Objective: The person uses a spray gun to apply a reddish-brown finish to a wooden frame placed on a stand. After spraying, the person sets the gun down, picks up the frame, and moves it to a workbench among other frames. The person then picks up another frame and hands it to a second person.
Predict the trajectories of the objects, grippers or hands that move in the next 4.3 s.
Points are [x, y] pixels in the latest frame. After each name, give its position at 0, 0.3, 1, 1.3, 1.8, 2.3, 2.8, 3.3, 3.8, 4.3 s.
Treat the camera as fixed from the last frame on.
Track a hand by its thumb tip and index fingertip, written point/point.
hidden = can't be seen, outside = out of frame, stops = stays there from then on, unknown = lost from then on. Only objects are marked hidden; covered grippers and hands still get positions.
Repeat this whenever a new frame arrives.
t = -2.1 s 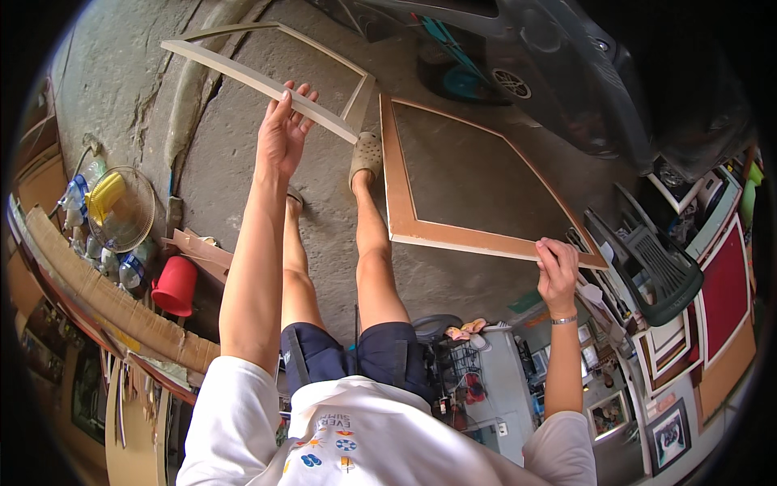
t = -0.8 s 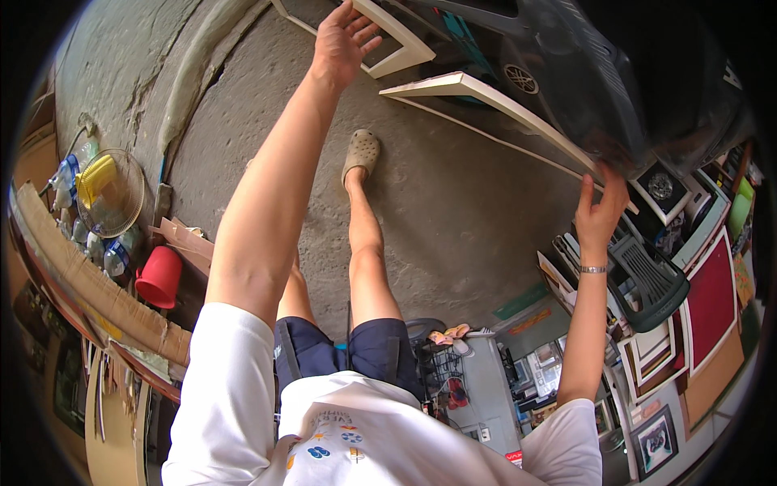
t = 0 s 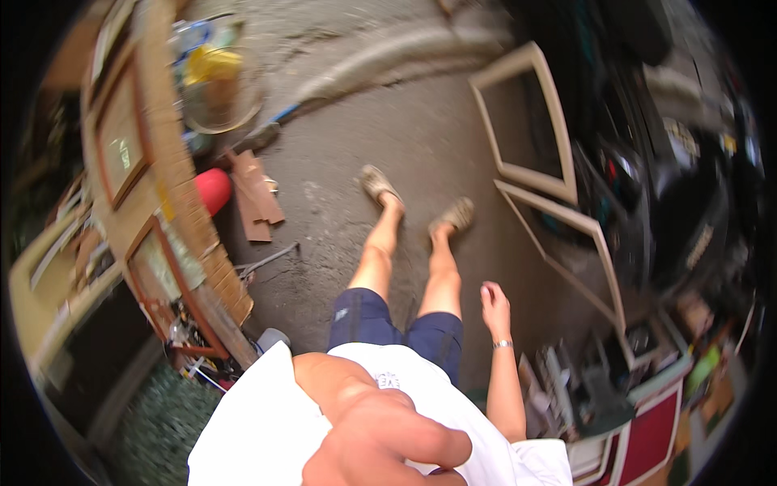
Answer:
right hand: [484, 288]/[485, 285] [475, 264]/[476, 267] [387, 90]/[400, 95] [327, 43]/[339, 49] [290, 49]/[304, 52] [285, 20]/[299, 20] outside outside outside unknown

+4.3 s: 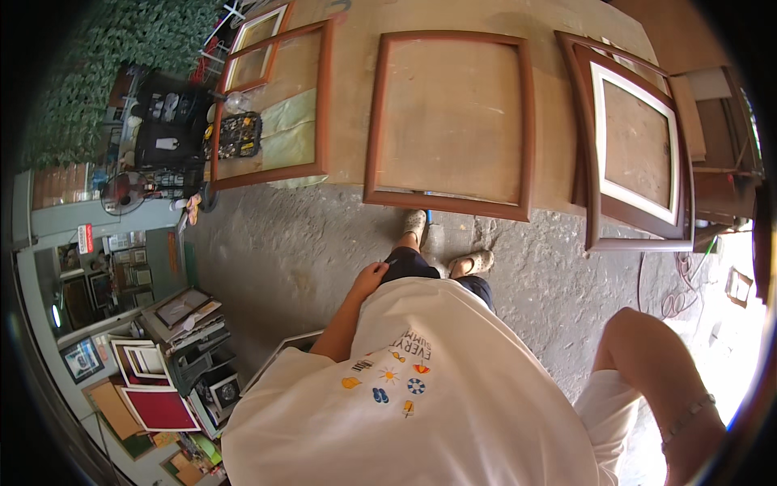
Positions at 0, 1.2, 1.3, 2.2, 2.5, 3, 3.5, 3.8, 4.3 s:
large reddish-brown wooden frame: [270, 107] [270, 107] [270, 107] [272, 109] [262, 97] [225, 61] [414, 6] [679, 272] [669, 416]
left hand: [385, 265]/[384, 267] [332, 243]/[332, 248] [315, 243]/[316, 248] [212, 155]/[220, 166] [196, 164]/[207, 169] [165, 152]/[183, 150] [247, 68]/[270, 74] [528, 87]/[540, 118] [672, 322]/[663, 324]
right hand: [556, 436]/[560, 386] [155, 170]/[157, 134] unknown

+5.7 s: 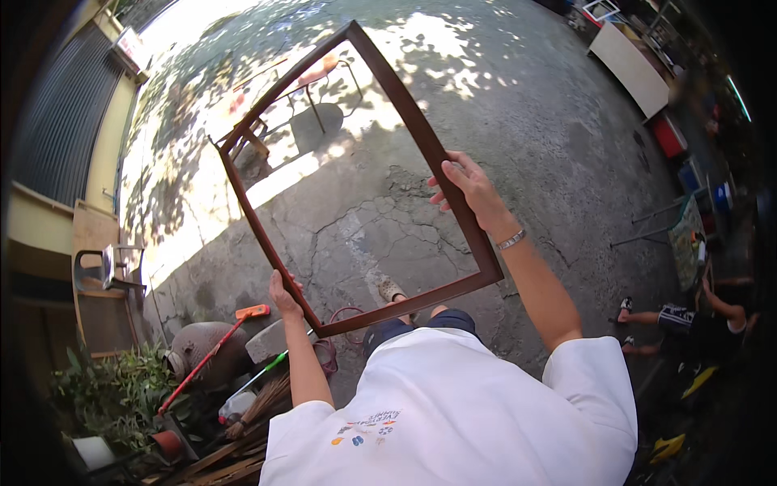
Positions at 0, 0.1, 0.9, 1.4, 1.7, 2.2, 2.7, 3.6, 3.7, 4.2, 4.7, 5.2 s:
large reddish-brown wooden frame: [358, 188] [330, 168] [256, 95] [259, 94] [261, 89] [268, 86] hidden hidden hidden hidden hidden hidden
left hand: [273, 273]/[284, 275] [263, 249]/[274, 254] [230, 136]/[227, 143] [239, 129]/[235, 131] [240, 129]/[234, 132] [277, 129]/[276, 131] [394, 94]/[391, 96] [593, 186]/[586, 185] [591, 192]/[584, 190] [630, 235]/[626, 235] [663, 270]/[658, 269] [672, 291]/[667, 289]
right hand: [442, 166]/[436, 160] [416, 131]/[412, 134] [301, 70]/[304, 74] [299, 76]/[301, 78] [297, 74]/[301, 76] [358, 132]/[361, 140] [462, 181]/[456, 187] [543, 260]/[539, 259] [558, 275]/[554, 274] [620, 304]/[614, 303] [613, 332]/[609, 332] [644, 362]/[640, 362]

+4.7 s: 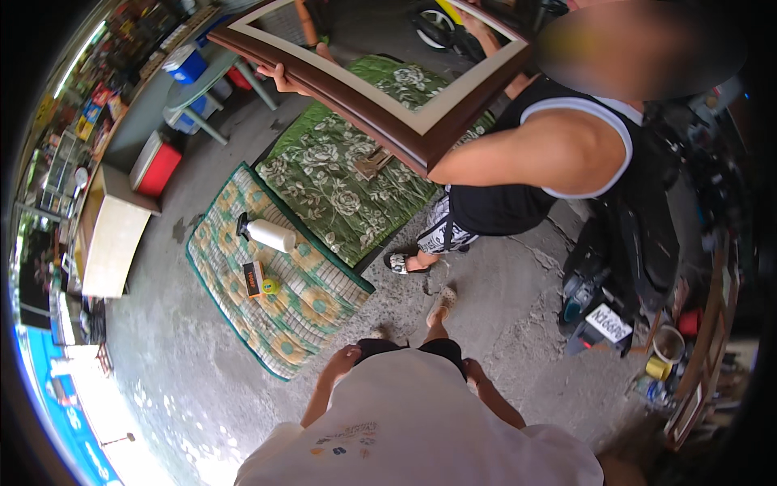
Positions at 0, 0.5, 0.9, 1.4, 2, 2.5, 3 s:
left hand: [359, 350]/[359, 346] [389, 331]/[387, 330] [384, 205]/[358, 166] [372, 188]/[336, 162] [374, 201]/[338, 171] [379, 217]/[343, 188] [367, 213]/[359, 196]
right hand: [462, 358]/[462, 361] [500, 277]/[499, 282] [480, 305]/[480, 305] [506, 282]/[507, 287] [488, 323]/[490, 322] [476, 322]/[480, 325] [467, 311]/[471, 317]

